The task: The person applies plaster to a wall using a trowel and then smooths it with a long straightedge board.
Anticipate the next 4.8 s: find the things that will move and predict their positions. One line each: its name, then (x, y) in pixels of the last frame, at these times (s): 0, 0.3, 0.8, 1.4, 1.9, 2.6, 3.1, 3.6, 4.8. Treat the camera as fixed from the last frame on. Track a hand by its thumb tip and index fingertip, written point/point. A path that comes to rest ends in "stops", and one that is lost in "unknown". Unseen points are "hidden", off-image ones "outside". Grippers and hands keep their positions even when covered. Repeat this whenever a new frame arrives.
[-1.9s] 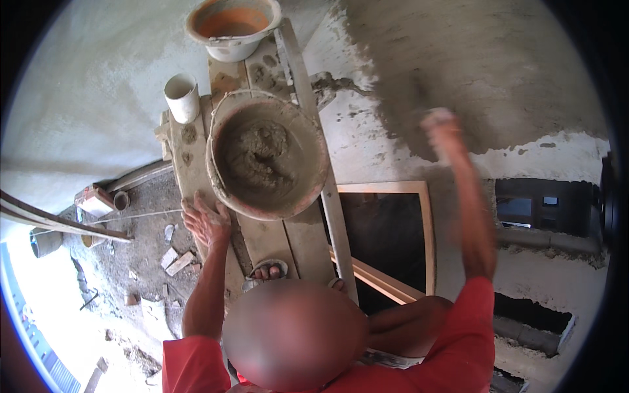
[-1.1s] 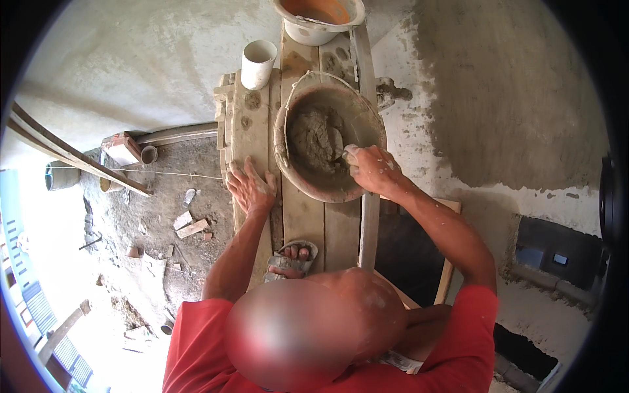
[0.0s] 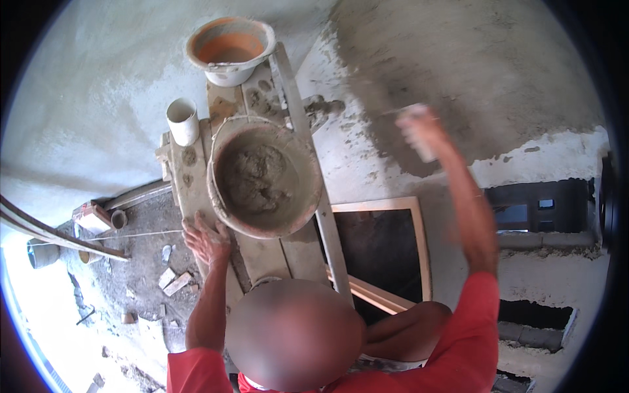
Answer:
wooden-handled plastering trowel: (383, 106) (405, 107) (282, 182) (280, 190) (290, 119) (349, 128) (284, 184) (294, 216) (598, 157)
grey mortar bucket: (265, 178) (265, 178) (265, 178) (265, 178) (265, 178) (265, 178) (262, 179) (276, 186) (256, 184)
left hand: (217, 225)/(194, 213) (214, 228)/(190, 217) (217, 226)/(193, 215) (216, 228)/(193, 217) (214, 228)/(191, 216) (214, 227)/(192, 216) (226, 192)/(219, 172) (248, 208)/(233, 185) (234, 202)/(228, 181)
right hand: (402, 122)/(403, 120) (426, 132)/(425, 110) (308, 193)/(299, 183) (316, 207)/(316, 194) (338, 147)/(334, 121) (386, 150)/(381, 130) (322, 191)/(309, 178) (311, 224)/(309, 209) (599, 191)/(599, 178)

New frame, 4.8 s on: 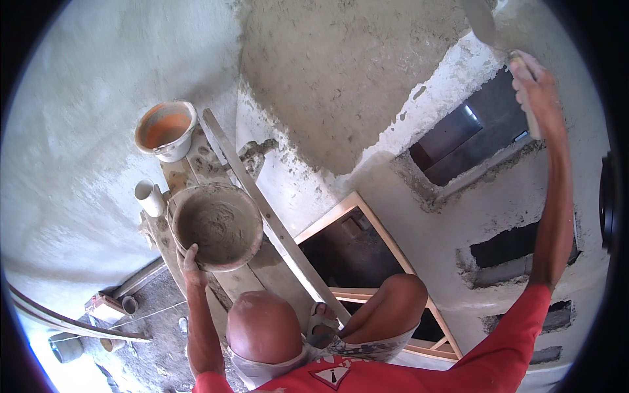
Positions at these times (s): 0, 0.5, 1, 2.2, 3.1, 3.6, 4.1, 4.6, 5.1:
wooden-handled plastering trowel: (493, 41) (277, 202) (269, 255) (445, 4) (262, 258) (243, 182) (346, 13) (272, 192) (263, 257)
grey mortar bucket: (216, 227) (233, 227) (235, 241) (228, 242) (239, 241) (232, 240) (229, 242) (236, 238) (241, 238)
left hand: (202, 245)/(195, 231) (218, 246)/(205, 229) (223, 257)/(209, 237) (207, 262)/(198, 240) (218, 257)/(208, 236) (208, 259)/(198, 237) (208, 261)/(198, 240) (213, 253)/(200, 235) (221, 255)/(209, 234)
right hand: (514, 71)/(511, 61) (310, 204)/(304, 191) (284, 261)/(280, 251) (459, 27)/(462, 19) (275, 262)/(269, 250) (282, 201)/(279, 177) (360, 29)/(366, 23) (313, 186)/(304, 172) (276, 261)/(269, 250)

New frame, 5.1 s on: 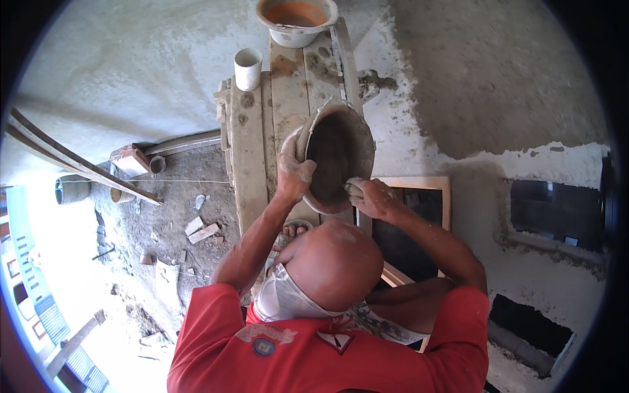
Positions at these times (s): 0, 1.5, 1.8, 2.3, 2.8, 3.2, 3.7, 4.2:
wooden-handled plastering trowel: (343, 187) (456, 83) (367, 143) (360, 150) (481, 38) hidden (459, 144) (420, 170)
grey mortar bucket: (336, 157) (329, 147) (341, 146) (355, 132) (345, 124) (341, 136) (406, 141) (439, 155)
left hand: (310, 163)/(307, 136) (299, 150)/(297, 126) (312, 148)/(308, 121) (322, 134)/(318, 102) (310, 133)/(310, 102) (308, 140)/(308, 107) (376, 126)/(382, 89) (416, 133)/(430, 97)
right hand: (354, 197)/(352, 183) (474, 103)/(470, 88) (389, 164)/(382, 150) (386, 178)/(382, 159) (528, 109)/(524, 68) unknown

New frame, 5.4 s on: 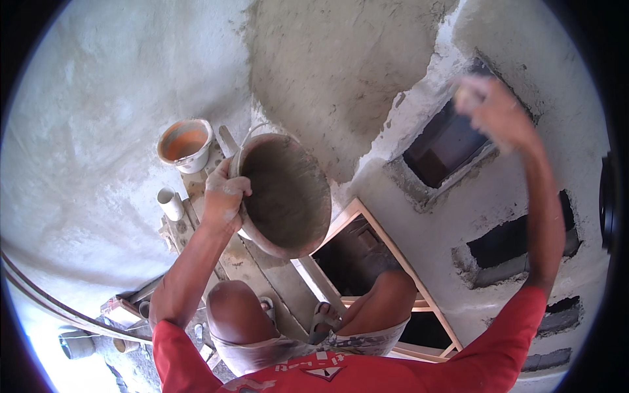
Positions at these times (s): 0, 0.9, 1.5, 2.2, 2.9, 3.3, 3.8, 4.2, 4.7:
wooden-handled plastering trowel: (447, 74) (334, 192) (411, 61) (335, 178) (313, 203) (319, 183) (330, 43) outside (326, 178)
grey mortar bucket: (281, 196) (316, 180) (289, 189) (309, 190) (299, 182) (295, 179) (271, 179) (283, 183) (290, 182)
left hand: (250, 185)/(253, 153) (280, 172)/(280, 139) (256, 184)/(254, 157) (281, 184)/(279, 156) (269, 182)/(267, 150) (261, 178)/(257, 149) (239, 178)/(234, 150) (256, 180)/(252, 152) (267, 175)/(263, 149)
right hand: (464, 103)/(457, 85) (364, 208)/(360, 190) (472, 98)/(451, 73) (371, 181)/(363, 170) (339, 212)/(335, 194) (352, 192)/(349, 172) (398, 65)/(381, 50) (460, 17)/(454, 6) (344, 191)/(336, 181)

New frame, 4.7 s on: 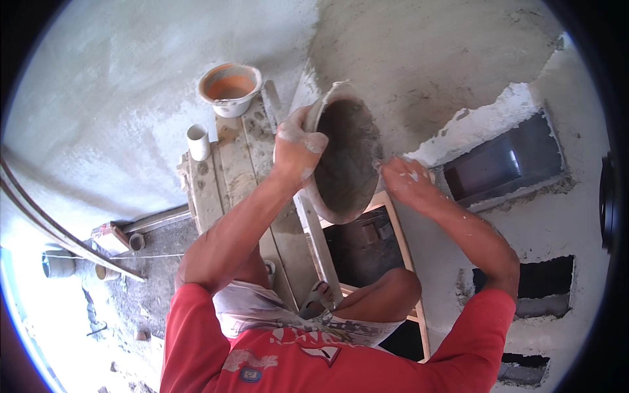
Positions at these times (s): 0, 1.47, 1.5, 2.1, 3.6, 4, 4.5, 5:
wooden-handled plastering trowel: (371, 162) outside outside (355, 138) outside outside (333, 120) (366, 127)
grey mortar bucket: (342, 154) (316, 129) (317, 130) (333, 140) (241, 151) (244, 159) (308, 138) (346, 129)
left hand: (321, 140)/(323, 114) (288, 123)/(288, 99) (289, 123)/(288, 99) (312, 133)/(313, 110) (216, 163)/(210, 142) (223, 168)/(218, 148) (282, 131)/(282, 109) (322, 117)/(327, 90)
right hand: (385, 179)/(380, 167) (522, 6)/(524, 5) (518, 12)/(519, 9) (368, 159)/(367, 155) (318, 9)/outside outside (356, 132)/(350, 122) (387, 147)/(385, 138)

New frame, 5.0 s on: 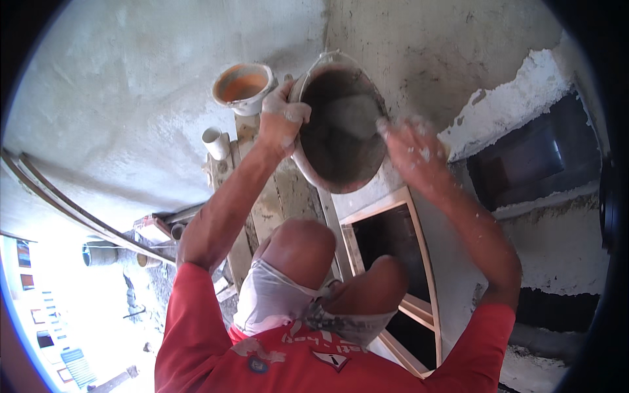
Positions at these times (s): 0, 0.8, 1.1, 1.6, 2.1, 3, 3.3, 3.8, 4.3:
wooden-handled plastering trowel: (366, 120) (335, 111) (304, 61) outside (325, 74) (319, 120) (321, 99) (297, 42) outside
grey mortar bucket: (339, 124) (314, 91) (289, 85) (283, 98) (299, 84) (306, 82) (297, 78) (287, 83) (285, 90)
left hand: (309, 114)/(314, 83) (286, 90)/(290, 67) (265, 92)/(267, 73) (262, 106)/(267, 89) (278, 92)/(284, 75) (287, 84)/(294, 68) (275, 82)/(280, 64) (265, 91)/(267, 75) (264, 98)/(268, 82)
right hand: (390, 141)/(389, 131) (359, 127)/(363, 113) (333, 69)/(337, 54) outside (344, 81)/(346, 74) (322, 127)/(327, 118) (336, 112)/(344, 105) (316, 49)/(322, 39) outside

